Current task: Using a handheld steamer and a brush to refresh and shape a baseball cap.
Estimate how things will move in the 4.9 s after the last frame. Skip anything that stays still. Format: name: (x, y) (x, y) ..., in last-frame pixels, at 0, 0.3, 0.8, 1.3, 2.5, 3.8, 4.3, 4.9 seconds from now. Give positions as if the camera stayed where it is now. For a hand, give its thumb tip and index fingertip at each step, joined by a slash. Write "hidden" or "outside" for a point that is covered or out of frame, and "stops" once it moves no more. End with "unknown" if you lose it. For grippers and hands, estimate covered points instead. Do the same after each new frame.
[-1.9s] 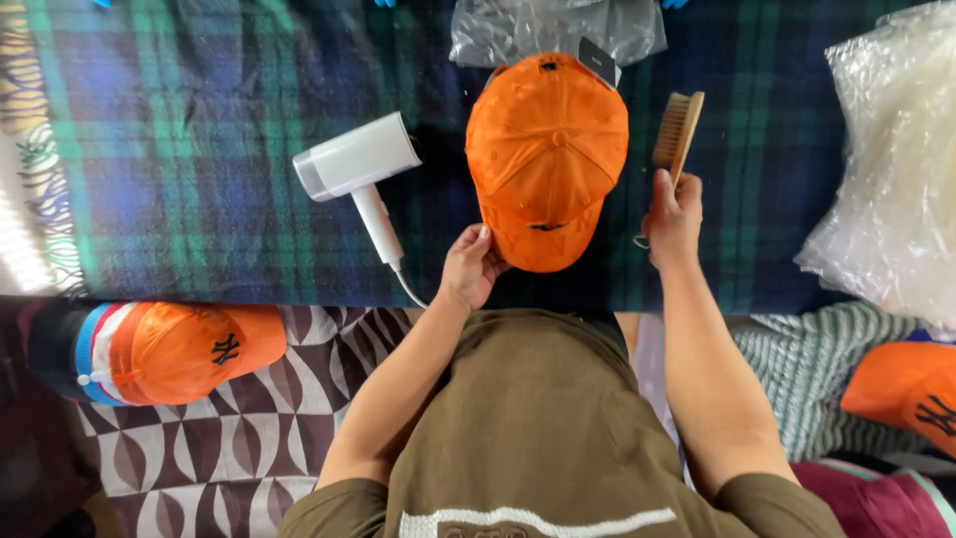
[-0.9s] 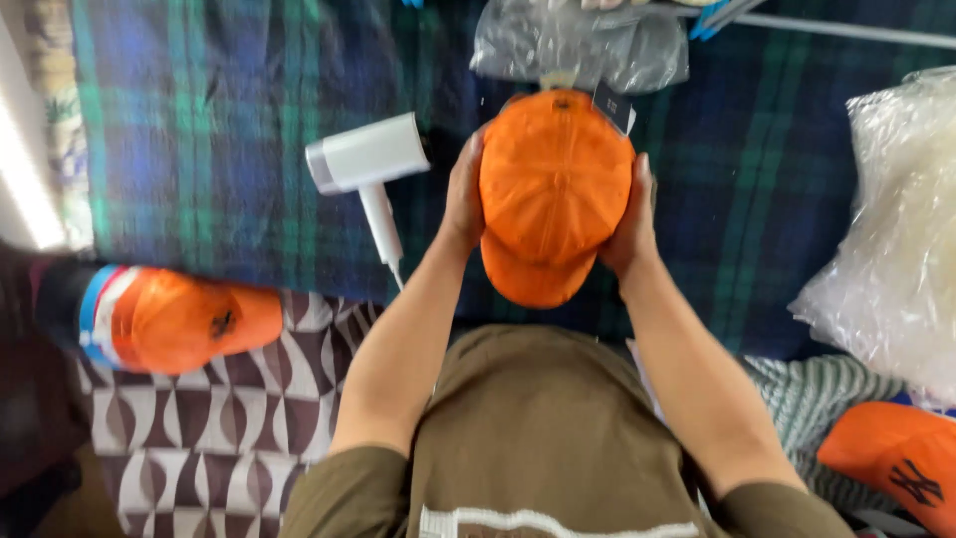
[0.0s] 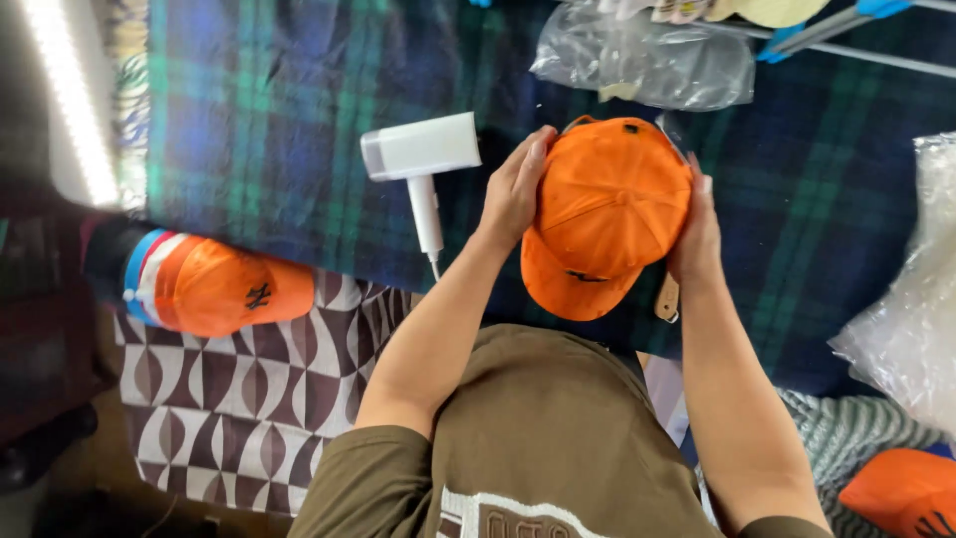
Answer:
orange baseball cap with tag: (608, 214) (607, 214) (601, 213) (600, 224) (597, 231) (596, 220) (597, 203) (593, 212)
white handheld steamer: (420, 154) (425, 149) (422, 110) (630, 93) (670, 126) (726, 75) (506, 86) (534, 86)
left hand: (538, 148)/(552, 131) (448, 193)/(413, 190) (446, 165)/(436, 133) (568, 145)/(560, 95) (582, 151)/(575, 115) (617, 104)/(633, 88) (483, 142)/(468, 132) (513, 154)/(483, 125)
right hand: (700, 179)/(683, 151) (706, 193)/(697, 178) (664, 204)/(690, 170) (677, 167)/(710, 122) (696, 174)/(683, 147) (696, 161)/(665, 162) (695, 145)/(676, 131) (684, 146)/(683, 124)

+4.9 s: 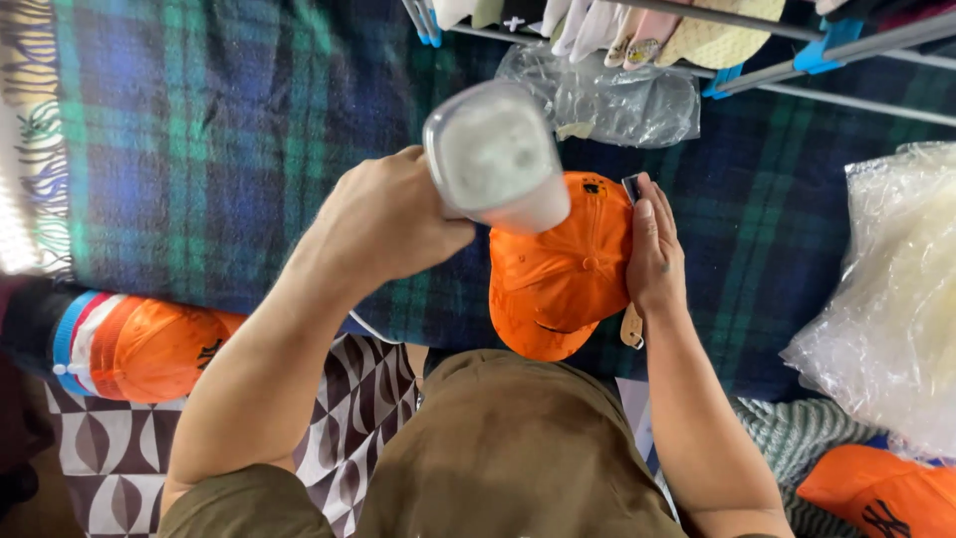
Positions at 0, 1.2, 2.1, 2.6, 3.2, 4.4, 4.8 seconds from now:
orange baseball cap with tag: (560, 265) (558, 266) (560, 286) (558, 276) (557, 271) stops
white handheld steamer: (496, 158) (442, 177) (533, 224) (426, 282) (433, 258) (407, 240) (406, 257)
wooden brush: (633, 324) (633, 324) (633, 324) (633, 324) (633, 324) (699, 236) (541, 157)
left hand: (478, 229)/(445, 194) (441, 226)/(434, 220) (512, 283)/(475, 245) (457, 318)/(455, 313) (445, 296)/(443, 283) (408, 290)/(401, 257) (408, 298)/(395, 269)
right hand: (645, 203)/(642, 176) (621, 203)/(618, 171) (615, 207)/(620, 172) (612, 209)/(619, 172) (619, 205)/(621, 169) (729, 273)/(750, 233) (577, 148)/(577, 138)

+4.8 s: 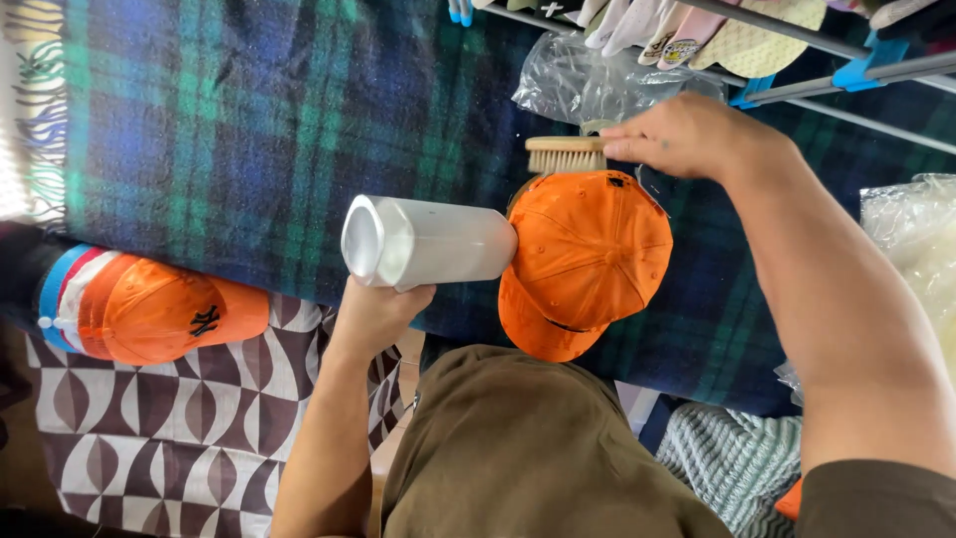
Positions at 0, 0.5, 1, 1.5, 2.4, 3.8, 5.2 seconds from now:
white handheld steamer: (426, 244) (628, 194) (500, 118) (429, 200) (473, 136) (446, 226) (375, 286)
wooden brush: (577, 152) (735, 137) (679, 222) (609, 115) (678, 199) (708, 241) (497, 190)
left hand: (424, 286)/(413, 255) (551, 232)/(547, 187) (467, 170)/(473, 150) (417, 259)/(390, 260) (449, 186)/(453, 170) (445, 272)/(438, 249) (390, 317)/(372, 283)
right hand: (610, 147)/(608, 137) (769, 183)/(782, 149) (740, 270)/(738, 233) (652, 124)/(646, 109) (743, 238)/(743, 210) (742, 269)/(746, 249) (548, 156)/(554, 168)

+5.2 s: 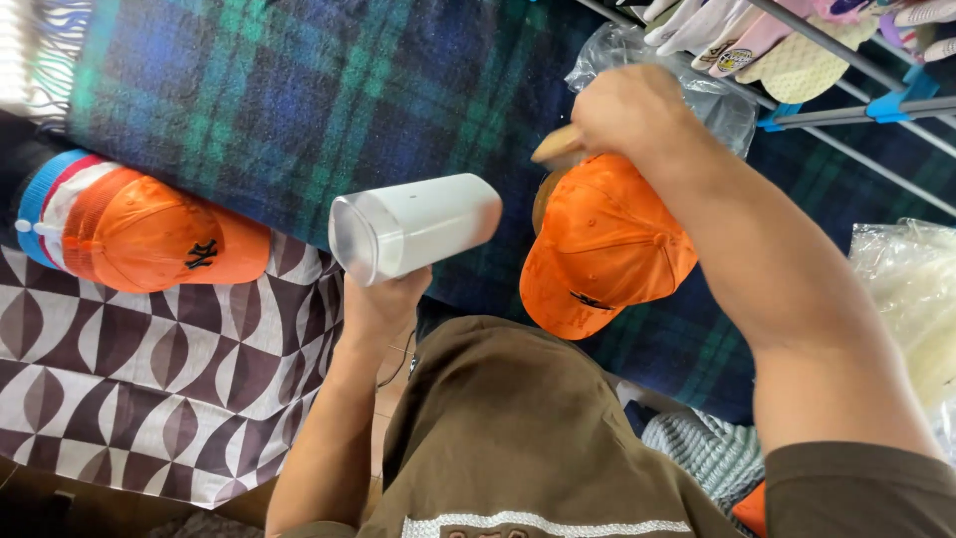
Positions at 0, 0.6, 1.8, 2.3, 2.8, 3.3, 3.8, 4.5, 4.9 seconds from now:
white handheld steamer: (412, 229) (603, 114) (563, 198) (517, 116) (585, 163) (469, 227) (429, 227) (573, 284) (565, 267)
wooden brush: (562, 145) (752, 172) (740, 109) (727, 288) (716, 275) (619, 252) (748, 93) (676, 295) (687, 284)
left hand: (423, 263)/(410, 225) (546, 181)/(546, 169) (541, 250)/(540, 184) (500, 185)/(483, 154) (565, 231)/(531, 203) (467, 269)/(459, 268) (449, 270)/(339, 208) (588, 335)/(568, 352) (603, 319)/(582, 310)
right hand: (602, 128)/(601, 143) (783, 218)/(796, 196) (772, 160)/(764, 139) (732, 327)/(722, 315) (723, 321)/(730, 304) (667, 278)/(657, 252) (783, 137)/(775, 115) (669, 317)/(662, 312) (679, 331)/(708, 308)

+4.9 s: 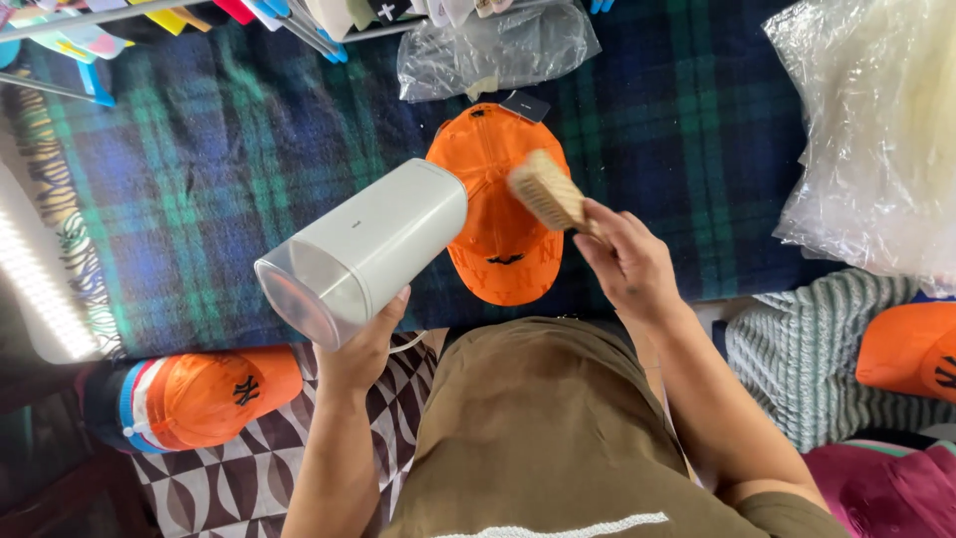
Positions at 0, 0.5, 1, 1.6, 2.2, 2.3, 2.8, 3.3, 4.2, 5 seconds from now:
white handheld steamer: (364, 253) (473, 168) (619, 76) (628, 68) (661, 85) (660, 83) (601, 12) (596, 59) (661, 62) (670, 136)
wooden brush: (554, 197) (617, 151) (610, 184) (588, 194) (608, 196) (614, 194) (544, 175) (612, 180) (600, 216) (638, 223)
left hand: (430, 274)/(414, 278) (444, 217)/(417, 157) (531, 94)/(530, 101) (531, 92)/(534, 85) (613, 102)/(627, 64) (619, 104)/(632, 58) (550, 33)/(540, 25) (525, 118)/(504, 98) (624, 78)/(612, 43) (610, 160)/(603, 155)
right hand: (579, 241)/(585, 206) (631, 180)/(630, 171) (624, 207)/(622, 192) (600, 215)/(594, 201) (621, 222)/(616, 211) (626, 221)/(621, 209) (578, 210)/(578, 177) (630, 200)/(623, 193) (627, 252)/(623, 223) (640, 227)/(635, 221)

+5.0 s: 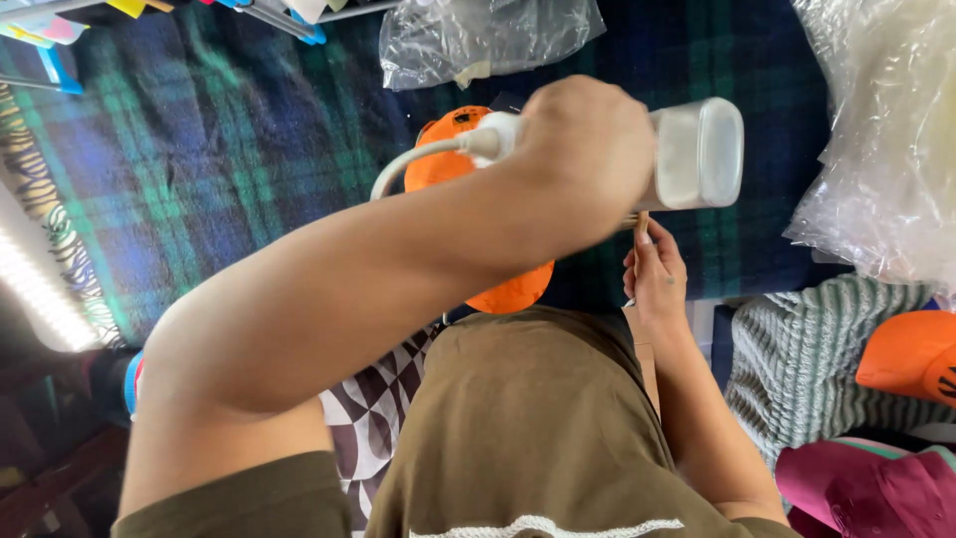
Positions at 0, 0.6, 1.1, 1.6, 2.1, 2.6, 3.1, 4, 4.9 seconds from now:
white handheld steamer: (675, 155) (691, 189) (396, 155) (451, 299) (439, 294) (428, 320) (469, 268) (383, 292) (351, 260)
wooden brush: (641, 224) (671, 259) (580, 153) (603, 162) (593, 150) (594, 155) (594, 153) (489, 228) (554, 183)
left hand: (607, 179)/(600, 172) (656, 231)/(649, 206) (400, 238)/(359, 223) (437, 342)/(416, 313) (449, 318)/(423, 294) (459, 319)/(430, 300) (447, 308)/(424, 290) (408, 311)/(387, 315) (368, 278)/(375, 291)
right hand: (642, 231)/(638, 222) (679, 247)/(674, 238) (593, 194)/(590, 171) (618, 206)/(620, 179) (605, 195)/(593, 177) (608, 199)/(591, 189) (604, 199)/(590, 185) (511, 275)/(513, 242) (585, 233)/(592, 196)

